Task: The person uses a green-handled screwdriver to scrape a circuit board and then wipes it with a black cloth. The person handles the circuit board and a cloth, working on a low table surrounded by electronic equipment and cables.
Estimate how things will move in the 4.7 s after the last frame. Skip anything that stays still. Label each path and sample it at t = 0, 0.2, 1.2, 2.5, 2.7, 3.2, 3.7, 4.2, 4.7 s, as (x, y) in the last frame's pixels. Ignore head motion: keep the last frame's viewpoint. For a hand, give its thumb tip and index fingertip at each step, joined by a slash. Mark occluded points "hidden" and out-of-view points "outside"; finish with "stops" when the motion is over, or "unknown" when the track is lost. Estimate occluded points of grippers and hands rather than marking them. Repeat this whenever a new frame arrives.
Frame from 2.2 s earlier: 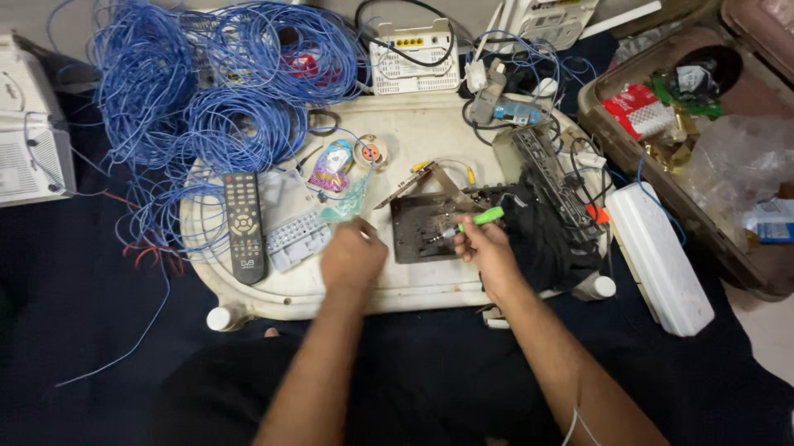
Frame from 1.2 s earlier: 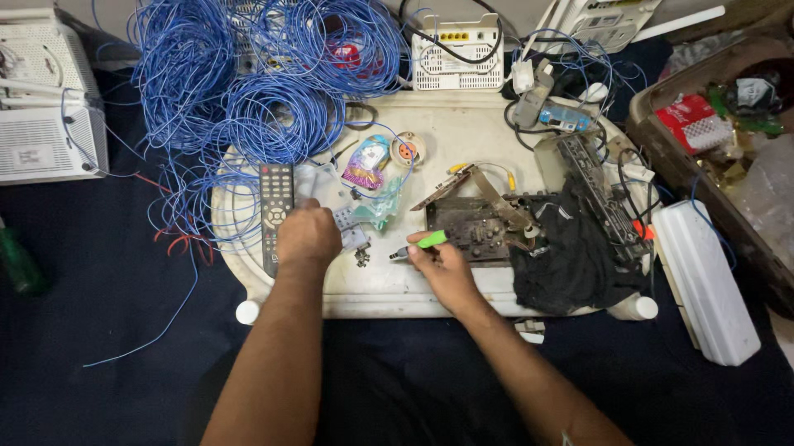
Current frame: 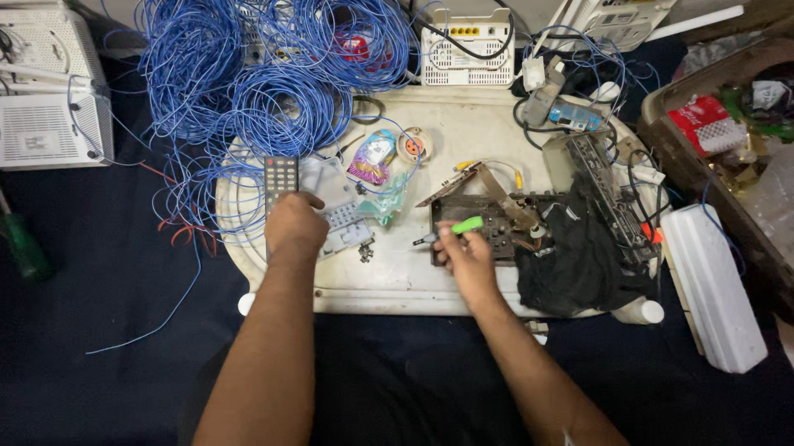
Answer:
green-handled screwdriver: (454, 229) (468, 227) (487, 221) (517, 227) (514, 227) (516, 228) (513, 230) (574, 223) (563, 228)
open metal chassis with main circuit board: (486, 228) (486, 228) (486, 228) (486, 228) (492, 222) (494, 221) (494, 220) (501, 231) (502, 236)
left hand: (316, 222)/(321, 207) (333, 218)/(335, 213) (387, 223)/(385, 235) (456, 237)/(455, 236) (453, 240)/(457, 233) (458, 243)/(459, 239) (461, 246)/(462, 241) (474, 255)/(470, 224) (485, 262)/(479, 218)
right hand: (445, 233)/(441, 229) (461, 226)/(453, 229) (487, 217)/(473, 219) (516, 222)/(500, 222) (513, 222)/(499, 223) (515, 221)/(503, 227) (509, 226)/(502, 233) (560, 222)/(552, 222) (549, 226)/(550, 224)

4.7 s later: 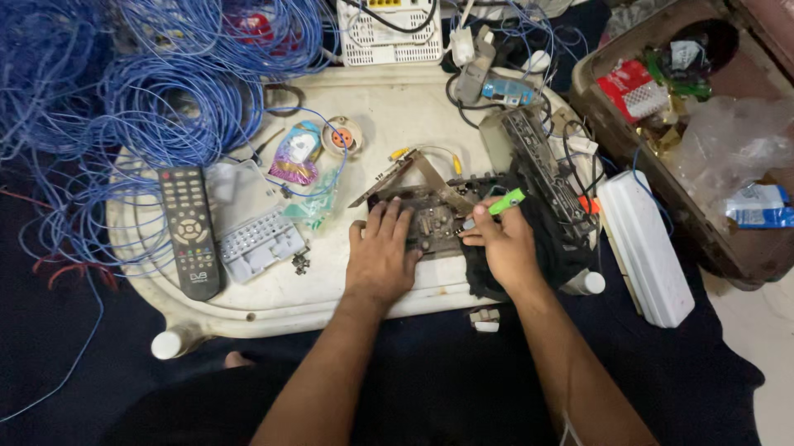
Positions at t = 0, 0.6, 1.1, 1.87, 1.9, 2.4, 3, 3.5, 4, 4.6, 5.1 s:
green-handled screwdriver: (493, 209) (484, 209) (474, 212) (478, 207) (478, 207) (478, 207) (479, 204) (479, 204) (477, 205) (491, 202) (487, 202)
right hand: (479, 209)/(479, 206) (464, 215)/(470, 208) (456, 221)/(462, 211) (462, 217)/(465, 205) (462, 217)/(466, 204) (459, 214)/(462, 203) (461, 212)/(465, 201) (460, 213)/(465, 202) (458, 218)/(461, 206) (469, 206)/(480, 198) (465, 207)/(470, 199)

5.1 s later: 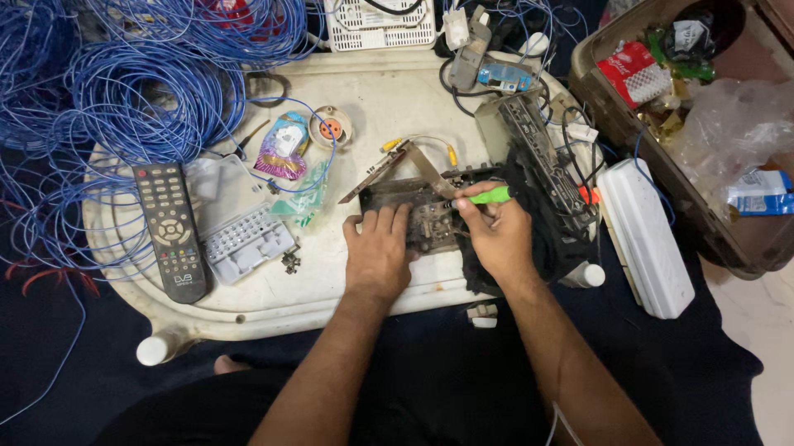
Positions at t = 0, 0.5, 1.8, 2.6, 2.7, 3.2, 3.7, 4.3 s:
green-handled screwdriver: (484, 197) (484, 197) (478, 193) (513, 178) (516, 177) (482, 192) (468, 198) (486, 190)
small green-backed circuit board: (429, 223) (430, 224) (430, 224) (426, 227) (426, 227) (430, 241) (429, 255) (428, 250)
left hand: (415, 256)/(404, 203) (415, 255)/(407, 203) (412, 253)/(410, 204) (397, 250)/(412, 204) (396, 245)/(412, 207) (408, 266)/(415, 231) (430, 294)/(413, 224) (415, 283)/(417, 222)
right hand: (461, 203)/(466, 195) (461, 202)/(467, 194) (457, 202)/(467, 194) (496, 181)/(495, 178) (499, 179)/(497, 177) (464, 199)/(463, 199) (451, 210)/(453, 204) (468, 197)/(468, 193)

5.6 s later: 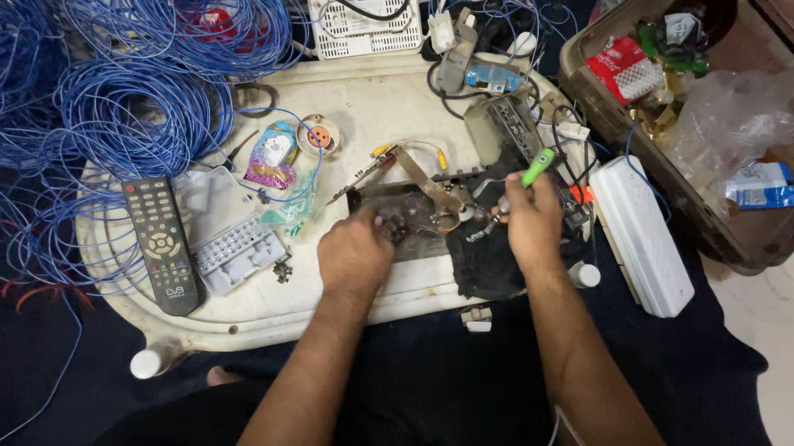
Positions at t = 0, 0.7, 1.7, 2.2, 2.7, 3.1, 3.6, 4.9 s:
green-handled screwdriver: (527, 177) (493, 198) (445, 215) (445, 215) (444, 224) (451, 227) (449, 226) (458, 206)
black cloth: (494, 258) (480, 270) (468, 277) (468, 276) (467, 281) (469, 285) (469, 285) (460, 280)
open metal chassis with main circuit board: (419, 218) (404, 217) (394, 219) (393, 219) (389, 216) (391, 216) (391, 217) (379, 217)
small green-backed circuit board: (390, 229) (351, 221) (324, 223) stops
narrow circuit strip with ribbon cable: (362, 176) (358, 154) (355, 156) stops
left hand: (382, 224)/(377, 216) (340, 229)/(338, 205) (397, 251)/(410, 237) (401, 246)/(410, 236) (415, 243)/(416, 221) (418, 241)/(419, 222) (409, 239)/(415, 224) (430, 242)/(397, 211)
right hand: (512, 179)/(511, 181) (484, 214)/(494, 190) (435, 221)/(439, 226) (433, 220)/(438, 226) (432, 235)/(445, 225) (436, 236)/(444, 232) (436, 236)/(446, 234) (451, 220)/(459, 199)

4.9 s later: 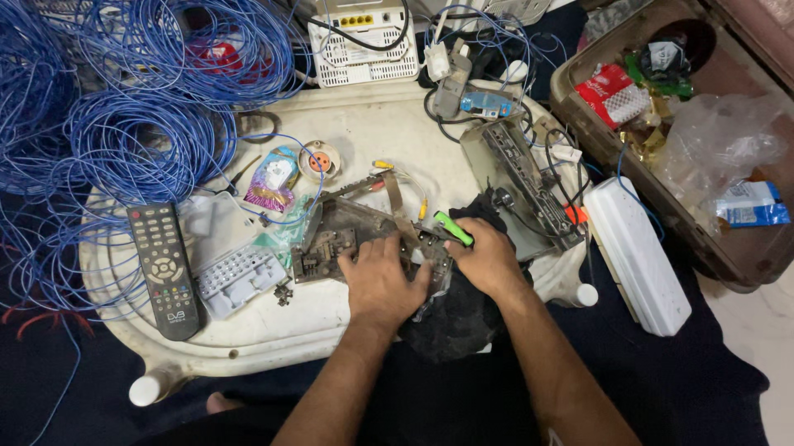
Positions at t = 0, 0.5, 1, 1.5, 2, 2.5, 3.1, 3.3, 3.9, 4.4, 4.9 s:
green-handled screwdriver: (455, 230) (455, 226) (467, 216) (448, 228) (443, 229) (489, 200) (457, 246) (457, 254) (449, 250) (454, 251) (455, 243)
narrow circuit strip with ribbon cable: (354, 188) (352, 187) (339, 173) (349, 177) stops
left hand: (429, 267)/(395, 236) (425, 265)/(402, 245) (428, 261)/(406, 239) (416, 252)/(395, 241) (418, 258)/(397, 246) stops
right hand: (448, 244)/(456, 223) (450, 242)/(448, 222) (461, 235)/(451, 211) (436, 239)/(444, 216) (438, 240)/(443, 214) (475, 203)/(464, 206) (448, 249)/(453, 233) (449, 257)/(451, 239) (441, 250)/(443, 234) (445, 254)/(446, 237) (449, 245)/(450, 230)

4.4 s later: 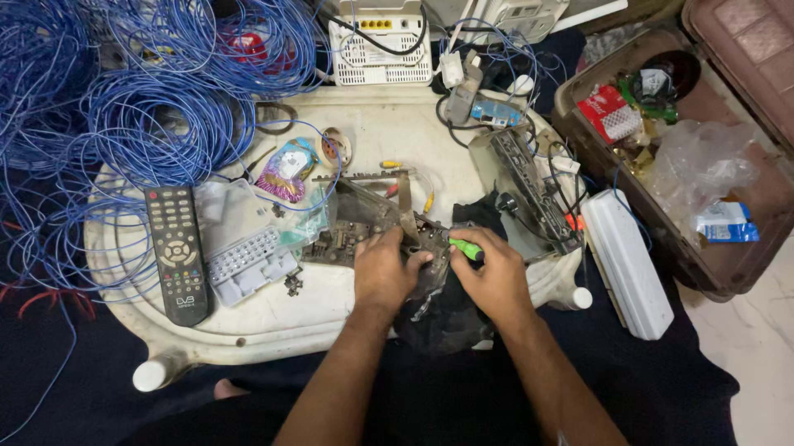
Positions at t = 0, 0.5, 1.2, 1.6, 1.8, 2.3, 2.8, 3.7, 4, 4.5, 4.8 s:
green-handled screwdriver: (463, 247) (464, 240) (456, 233) (459, 232) (458, 233) (458, 234) (454, 237) (457, 239) (457, 238) (451, 252) (445, 264)
left hand: (430, 256)/(404, 240) (429, 256)/(404, 241) (428, 261)/(405, 247) (427, 260)/(401, 245) (427, 260)/(401, 244) (427, 262)/(401, 247) (426, 262)/(398, 245) (420, 269)/(398, 244) (420, 269)/(397, 243) (409, 252)/(390, 247) (405, 252)/(389, 246)
right hand: (454, 249)/(456, 233) (457, 241)/(459, 227) (443, 237)/(449, 225) (441, 236)/(444, 223) (441, 237)/(444, 225) (440, 240)/(442, 228) (438, 238)/(441, 228) (436, 243)/(440, 234) (436, 246)/(438, 236) (432, 255)/(433, 240) (430, 262)/(424, 249)

